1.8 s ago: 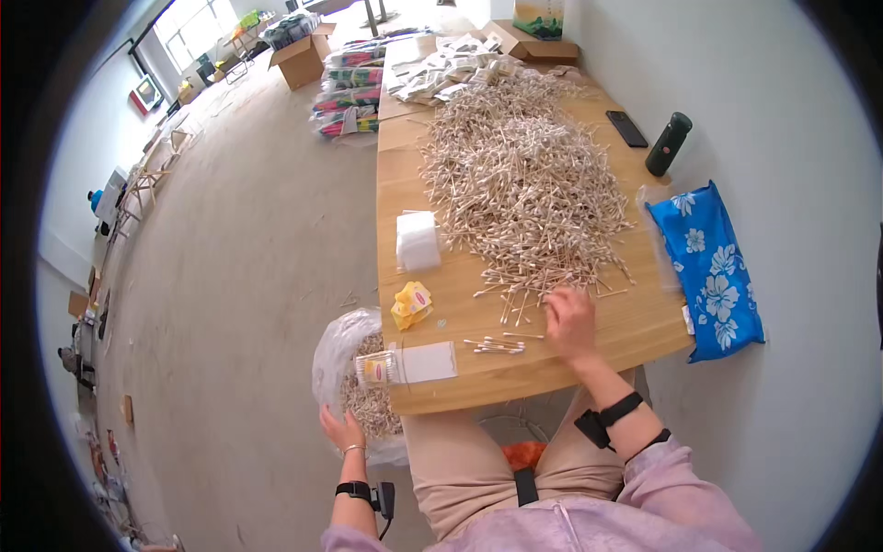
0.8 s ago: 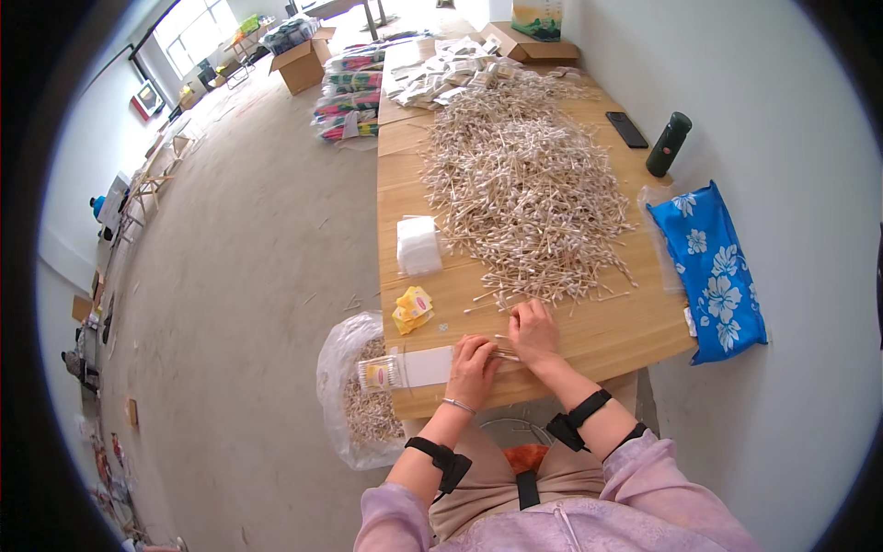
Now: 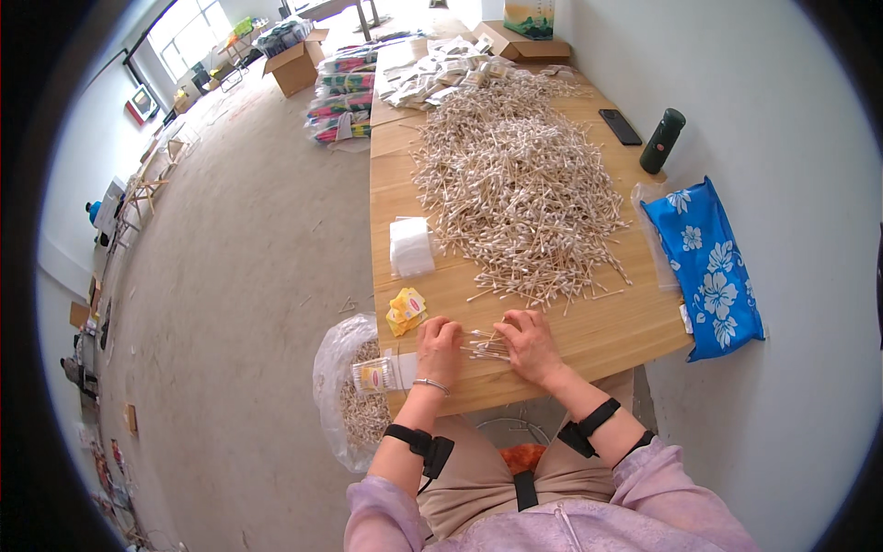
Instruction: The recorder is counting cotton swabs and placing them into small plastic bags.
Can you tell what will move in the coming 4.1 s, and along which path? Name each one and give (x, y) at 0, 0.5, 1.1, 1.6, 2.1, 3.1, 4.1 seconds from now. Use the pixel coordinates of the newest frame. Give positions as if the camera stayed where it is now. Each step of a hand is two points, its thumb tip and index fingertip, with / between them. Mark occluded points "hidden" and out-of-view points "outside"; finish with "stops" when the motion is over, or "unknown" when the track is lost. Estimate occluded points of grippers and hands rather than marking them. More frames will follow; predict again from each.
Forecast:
small bunch of cotton swabs: (487, 346) (492, 347) (493, 347) (470, 348) (476, 364) (478, 357) (474, 356)
left hand: (457, 342)/(457, 328) (482, 317)/(481, 317) (488, 351)/(489, 334) (437, 336)/(438, 320) (438, 338)/(440, 322) (437, 347)/(440, 329) (434, 345)/(439, 325)
right hand: (509, 338)/(500, 327) (508, 340)/(507, 332) (504, 331)/(501, 309) (471, 378)/(480, 330) (478, 394)/(476, 349) (500, 345)/(512, 307) (490, 342)/(494, 309)

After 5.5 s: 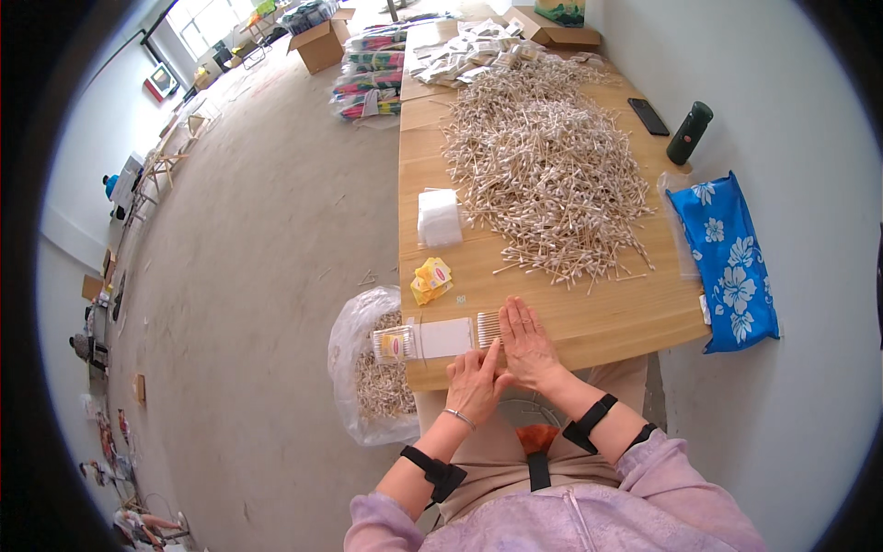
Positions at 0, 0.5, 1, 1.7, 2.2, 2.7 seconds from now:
left hand: (510, 376)/(496, 342) (515, 377)/(497, 337) (514, 371)/(494, 331) (514, 360)/(492, 327) (499, 352)/(490, 321) (497, 348)/(487, 316)

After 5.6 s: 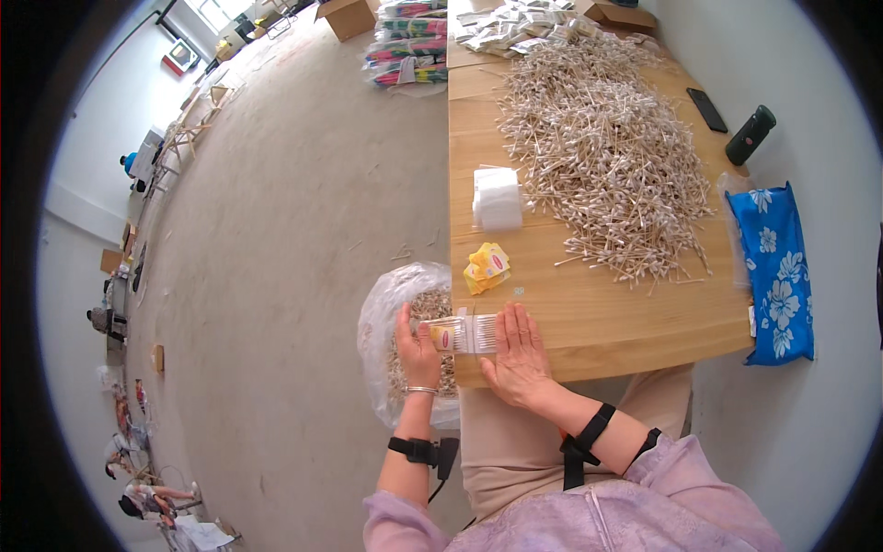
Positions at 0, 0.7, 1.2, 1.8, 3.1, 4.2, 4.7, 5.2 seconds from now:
small bunch of cotton swabs: (488, 333) (472, 336) (471, 334) (470, 336) hidden hidden hidden hidden
left hand: (423, 321)/(413, 304) (426, 319)/(437, 330) (423, 317)/(432, 326) (424, 318)/(442, 308) (432, 335)/(434, 335) (461, 330)/(459, 325) (457, 340)/(450, 331) (436, 317)/(446, 316)
right hand: (488, 363)/(507, 313) (468, 370)/(486, 317) (472, 355)/(487, 307) (472, 332)/(475, 296) (455, 335)/(449, 307) (444, 329)/(445, 306) (447, 327)/(447, 304) (453, 330)/(448, 303)

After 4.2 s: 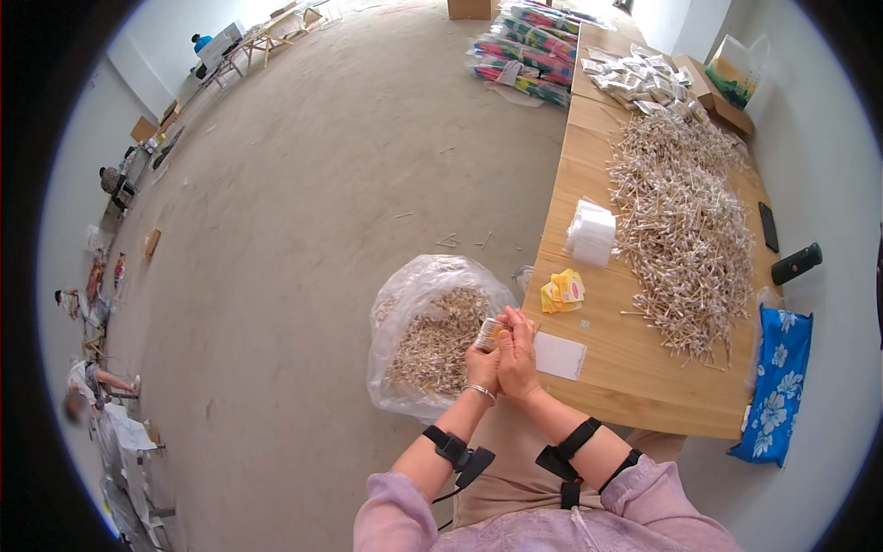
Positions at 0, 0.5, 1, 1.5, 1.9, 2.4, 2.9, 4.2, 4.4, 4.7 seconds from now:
small clear plastic bag with yellow label: (491, 335) (491, 338) (499, 334) (497, 331) (448, 328) (520, 351) (582, 390) (587, 400) (585, 399) (592, 401)
left hand: (509, 338)/(505, 333) (505, 347)/(499, 336) (490, 318)/(497, 321) (493, 318)/(497, 325) (433, 312)/(441, 316) (508, 336)/(518, 338) (596, 422)/(603, 408) (587, 409)/(590, 399) (583, 406)/(585, 394) (591, 410)/(600, 398)
right hand: (502, 332)/(507, 311) (503, 331)/(510, 309) (505, 336)/(512, 309) (491, 338)/(508, 307) (459, 322)/(481, 290) (538, 337)/(537, 328) (584, 406)/(583, 388) (609, 410)/(620, 410) (617, 413)/(631, 405) (605, 414)/(608, 392)

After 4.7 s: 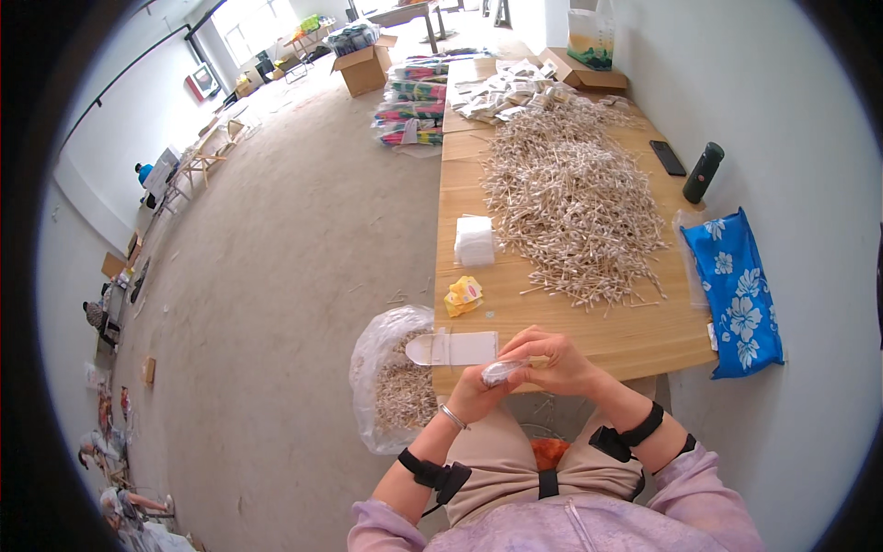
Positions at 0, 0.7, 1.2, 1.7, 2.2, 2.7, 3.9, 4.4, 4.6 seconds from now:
small clear plastic bag with yellow label: (504, 371) (523, 357) (520, 348) (522, 356) stops
left hand: (515, 382)/(520, 369) (521, 352)/(522, 350) (518, 357)/(515, 343) (522, 364)/(519, 350) stops
right hand: (511, 376)/(505, 356) (529, 352)/(533, 353) (529, 357)/(526, 341) (529, 360)/(527, 348) stops

